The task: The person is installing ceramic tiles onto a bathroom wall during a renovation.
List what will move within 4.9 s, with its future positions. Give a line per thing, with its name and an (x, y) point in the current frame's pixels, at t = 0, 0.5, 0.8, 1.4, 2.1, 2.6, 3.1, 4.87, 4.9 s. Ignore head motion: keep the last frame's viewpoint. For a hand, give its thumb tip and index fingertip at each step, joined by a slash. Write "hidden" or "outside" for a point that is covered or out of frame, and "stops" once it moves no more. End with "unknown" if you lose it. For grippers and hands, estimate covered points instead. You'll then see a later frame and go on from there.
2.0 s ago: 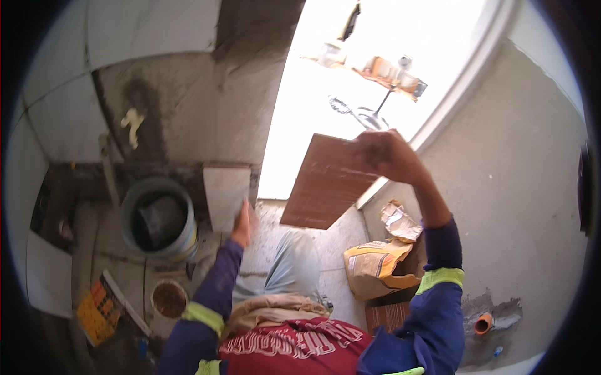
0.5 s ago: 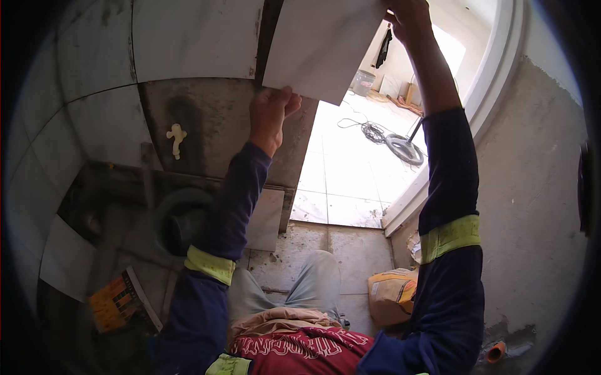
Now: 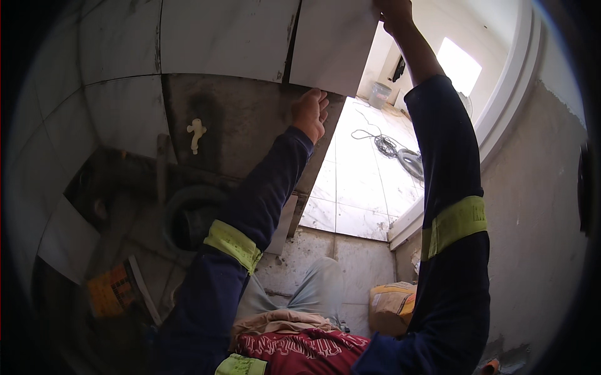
white marble-look ceramic tile: (331, 42) (338, 31) (337, 23) (325, 37) (330, 37) (327, 28) (334, 20) (401, 201) (399, 210)
left hand: (317, 89)/(319, 87) (313, 84)/(313, 84) (310, 87)/(309, 87) (311, 84)/(311, 87) (310, 87)/(310, 87) (306, 85)/(307, 87) (305, 84)/(304, 88) (325, 246)/(327, 240) (324, 256)/(326, 250)
right hand: outside (374, 2)/outside (370, 3)/outside (372, 1)/outside (372, 2)/(371, 2) outside/(369, 1) (361, 0)/(370, 4) (440, 188)/(445, 187) (437, 205)/(439, 204)

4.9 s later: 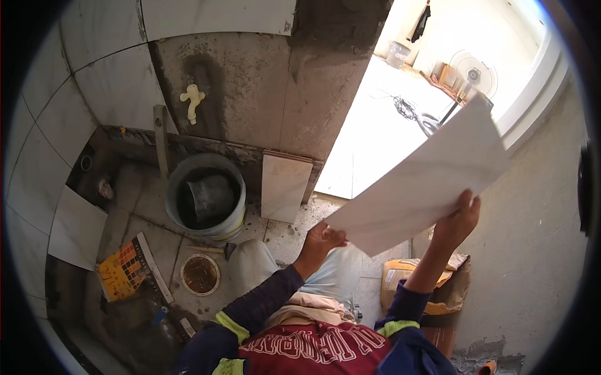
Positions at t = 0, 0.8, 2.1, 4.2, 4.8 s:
white marble-look ceramic tile: (423, 186) (358, 242) (381, 258) (372, 243) (372, 243)
claw hammer: hidden hidden hidden (352, 126) (384, 260)
left hand: (338, 231)/(340, 224) (272, 262)/(277, 256) (283, 249)/(283, 246) (245, 280)/(231, 275) (294, 263)/(295, 260)
right hand: (465, 185)/(465, 183) (358, 244)/(357, 238) (383, 274)/(386, 272) (343, 120)/(343, 125) (380, 275)/(383, 277)

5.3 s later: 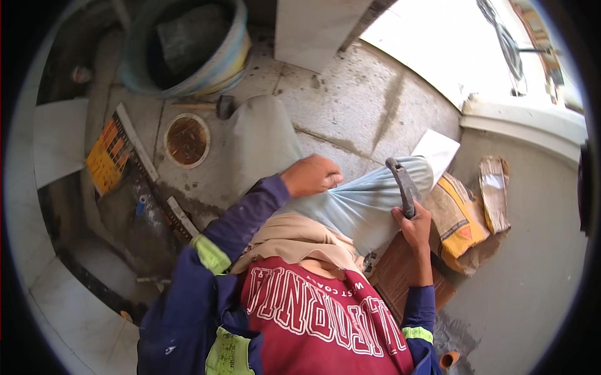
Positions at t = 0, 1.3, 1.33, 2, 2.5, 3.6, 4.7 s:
claw hammer: (403, 186) (408, 167) (409, 165) (405, 160) (394, 162) (383, 136) hidden
left hand: (331, 176)/(327, 175) (189, 142)/(187, 141) (190, 142)/(189, 141) (197, 128)/(197, 123) (197, 124)/(197, 123) unknown
right hand: (397, 209)/(405, 213) (402, 192)/(411, 200) (403, 190)/(412, 199) (400, 186)/(406, 189) (394, 184)/(402, 190) (381, 160)/(392, 163) unknown

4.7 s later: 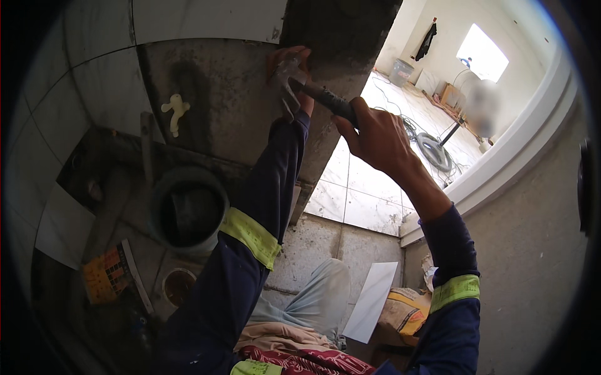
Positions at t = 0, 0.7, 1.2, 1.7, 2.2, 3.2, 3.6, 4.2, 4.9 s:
stack of white ceramic tiles: (294, 202) (294, 202) (294, 202) (294, 202) (294, 202) (294, 202) (294, 202) (294, 202) (266, 206)
claw hammer: (317, 94) (308, 96) (305, 90) (303, 90) (323, 211) (349, 258) (345, 142) (308, 120) hidden
left hand: (307, 50)/(302, 49) (299, 48)/(295, 48) (301, 48)/(296, 49) (302, 48)/(299, 53) (304, 53)/(298, 49) (229, 318)/(230, 306) (233, 303)/(233, 289) (237, 272)/(230, 260) (246, 171)/(243, 174)
right hand: (337, 124)/(355, 121) (331, 125)/(353, 121) (331, 121)/(351, 118) (334, 118)/(356, 118) (340, 235)/(360, 231) (344, 274)/(344, 278) (348, 171)/(348, 165) (307, 131)/(306, 130) (284, 204)/(295, 186)

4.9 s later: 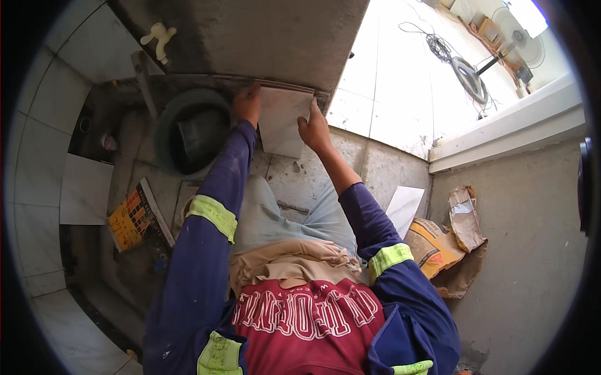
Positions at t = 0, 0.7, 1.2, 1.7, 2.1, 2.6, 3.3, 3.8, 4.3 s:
stack of white ceramic tiles: (284, 120) (282, 128) (294, 153) (312, 171) (306, 174) (315, 174) (310, 177) (310, 175) (308, 163)
left hand: (257, 84)/(254, 88) (275, 112)/(265, 99) (275, 139)/(267, 127) (268, 149)/(274, 147) (267, 149)/(271, 151) (267, 149)/(270, 149) (259, 154)/(267, 151) (272, 168)/(267, 153) (270, 157)/(265, 147)
right hand: (301, 116)/(313, 96) (302, 128)/(310, 112) (320, 162)/(324, 151) (317, 174)/(316, 166) (306, 173)/(305, 169) (366, 191)/(369, 177) (367, 188)/(366, 187) (365, 186)/(366, 185) (362, 175)/(362, 173)

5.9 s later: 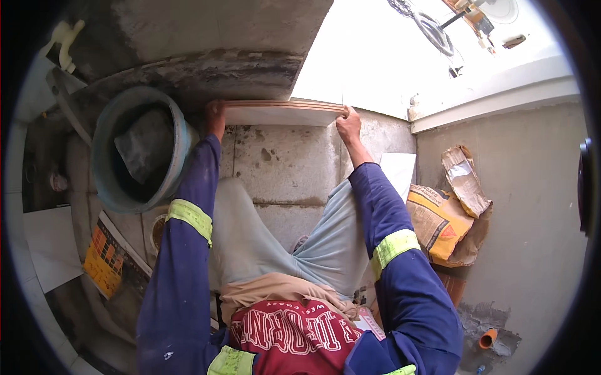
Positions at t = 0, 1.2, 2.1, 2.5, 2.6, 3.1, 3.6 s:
white marble-look ceramic tile: (397, 178) (388, 198) (301, 123) (281, 124) (278, 122) (278, 117) (282, 119)
right hand: (342, 118)/(346, 107) (396, 201)/(406, 198) (320, 128)/(310, 120) (290, 126)/(284, 118) (285, 125)/(279, 116) (288, 118)/(284, 111) (341, 113)/(345, 101)

